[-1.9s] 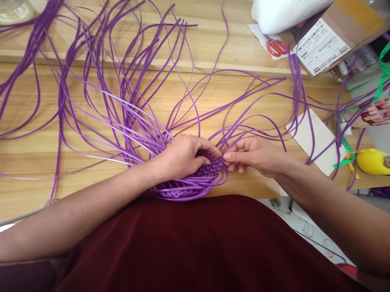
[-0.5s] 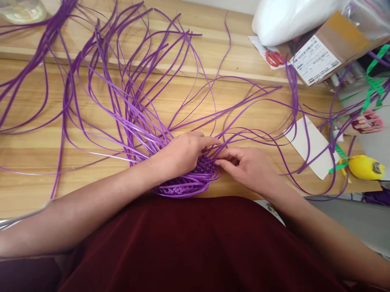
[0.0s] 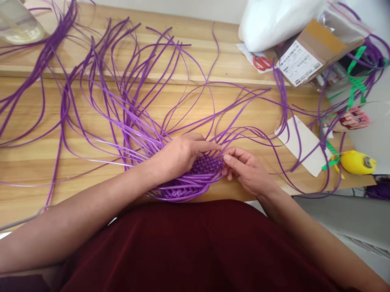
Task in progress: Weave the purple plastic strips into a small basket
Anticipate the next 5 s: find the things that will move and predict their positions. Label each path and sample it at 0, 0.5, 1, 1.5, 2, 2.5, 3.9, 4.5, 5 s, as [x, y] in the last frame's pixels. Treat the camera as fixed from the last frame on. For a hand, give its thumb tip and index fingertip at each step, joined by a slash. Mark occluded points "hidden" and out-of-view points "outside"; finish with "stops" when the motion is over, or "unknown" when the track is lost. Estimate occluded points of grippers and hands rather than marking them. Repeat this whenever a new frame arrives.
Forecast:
partly woven purple strip basket: [198, 170] [201, 173] [199, 176] [190, 136] [194, 128] [198, 131] [197, 130] [198, 131] [202, 136]
left hand: [202, 150]/[221, 149] [210, 157]/[215, 167] [218, 166]/[207, 172] [218, 156]/[215, 155] [196, 146]/[192, 138] [193, 148]/[192, 134] [192, 140]/[185, 120] [190, 140]/[184, 120] [195, 145]/[191, 123]
right hand: [222, 157]/[224, 161] [223, 168]/[225, 160] [220, 167]/[220, 162] [212, 137]/[211, 135] [212, 132]/[213, 134] [216, 134]/[218, 135] [226, 140]/[221, 140] [218, 148]/[211, 142] [218, 135]/[218, 136]

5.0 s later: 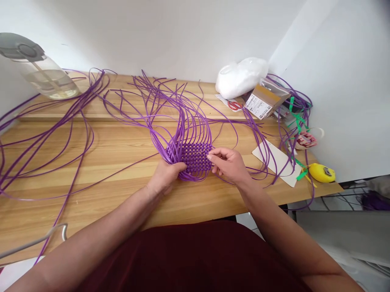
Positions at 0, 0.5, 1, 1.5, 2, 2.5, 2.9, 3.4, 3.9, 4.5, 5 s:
left hand: [190, 164]/[187, 148] [191, 165]/[188, 149] [190, 165]/[187, 150] [189, 167]/[189, 155] [187, 165]/[187, 155] [187, 162]/[185, 149] [189, 162]/[186, 149] [190, 159]/[186, 147] [191, 162]/[192, 155] [208, 152]/[208, 142] [203, 142]/[205, 136]
right hand: [207, 156]/[207, 156] [207, 155]/[208, 156] [208, 156]/[209, 158] [204, 160]/[203, 163] [199, 158]/[198, 159] [204, 155]/[204, 157] [211, 164]/[212, 166] [208, 164]/[212, 166] [209, 162]/[211, 164] [218, 151]/[218, 153] [206, 156]/[215, 146]

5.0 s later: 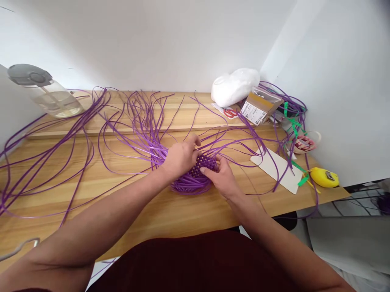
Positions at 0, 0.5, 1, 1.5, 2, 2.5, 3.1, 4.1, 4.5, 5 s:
partly woven purple strip basket: [198, 169] [194, 196] [193, 193] [195, 194] [190, 196] [194, 193] [195, 191] [195, 200] stops
left hand: [199, 152]/[201, 146] [197, 193]/[209, 182] [196, 185]/[205, 173] [189, 188]/[206, 175] [187, 189]/[205, 176] [193, 185]/[203, 170] [194, 181]/[203, 170] [193, 193]/[212, 189] [196, 193]/[211, 186] [197, 194]/[212, 186]
right hand: [203, 166]/[212, 155] [203, 189]/[203, 181] [207, 191]/[209, 178] [209, 187]/[205, 184] [196, 190]/[187, 186] [212, 189]/[208, 184] [211, 196]/[206, 186] [214, 186]/[206, 184] [210, 196]/[208, 197] [210, 189]/[215, 189]

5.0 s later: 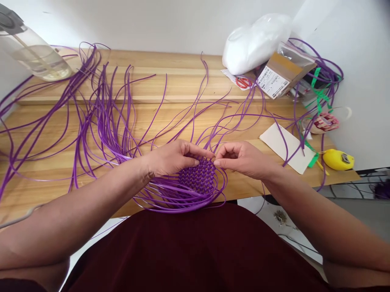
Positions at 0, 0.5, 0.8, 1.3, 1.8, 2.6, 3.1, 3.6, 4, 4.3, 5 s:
partly woven purple strip basket: [197, 176] [198, 177] [198, 177] [198, 178] [194, 178] [196, 182] [196, 182] [194, 181] [195, 183] stops
left hand: [200, 168]/[216, 160] [199, 166]/[217, 159] [199, 167]/[216, 159] [201, 168]/[218, 160] [198, 168]/[213, 161] [201, 167]/[209, 157] [200, 168]/[210, 158] [199, 168]/[209, 158] [203, 170]/[209, 161] [202, 171]/[206, 160] [203, 172]/[201, 161]
right hand: [214, 163]/[219, 164] [217, 162]/[222, 158] [223, 164]/[223, 162] [220, 163]/[221, 164] [211, 162]/[216, 164] [211, 163]/[215, 167] [211, 164]/[217, 169] [213, 166]/[214, 169] [210, 167]/[213, 170] [209, 168]/[213, 169] [211, 170]/[216, 172]

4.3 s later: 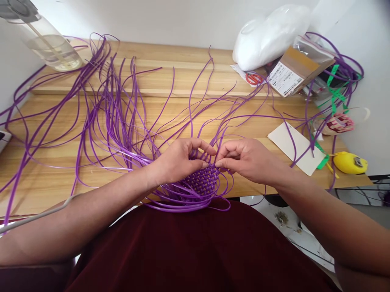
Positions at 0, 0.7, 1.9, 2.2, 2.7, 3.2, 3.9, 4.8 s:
partly woven purple strip basket: [201, 178] [201, 180] [193, 178] [195, 172] [194, 175] stops
left hand: [208, 166]/[213, 155] [209, 167]/[208, 157] [204, 161]/[206, 155] [204, 160]/[203, 153] [202, 164]/[206, 154] [202, 165]/[204, 158] [204, 166]/[204, 158] [200, 161]/[209, 159]
right hand: [216, 163]/[220, 165] [218, 165]/[223, 167] [200, 167]/[200, 171] [211, 158]/[206, 160] [206, 165]/[202, 166] [205, 170]/[201, 176] [205, 172]/[199, 176] [210, 171]/[208, 175]

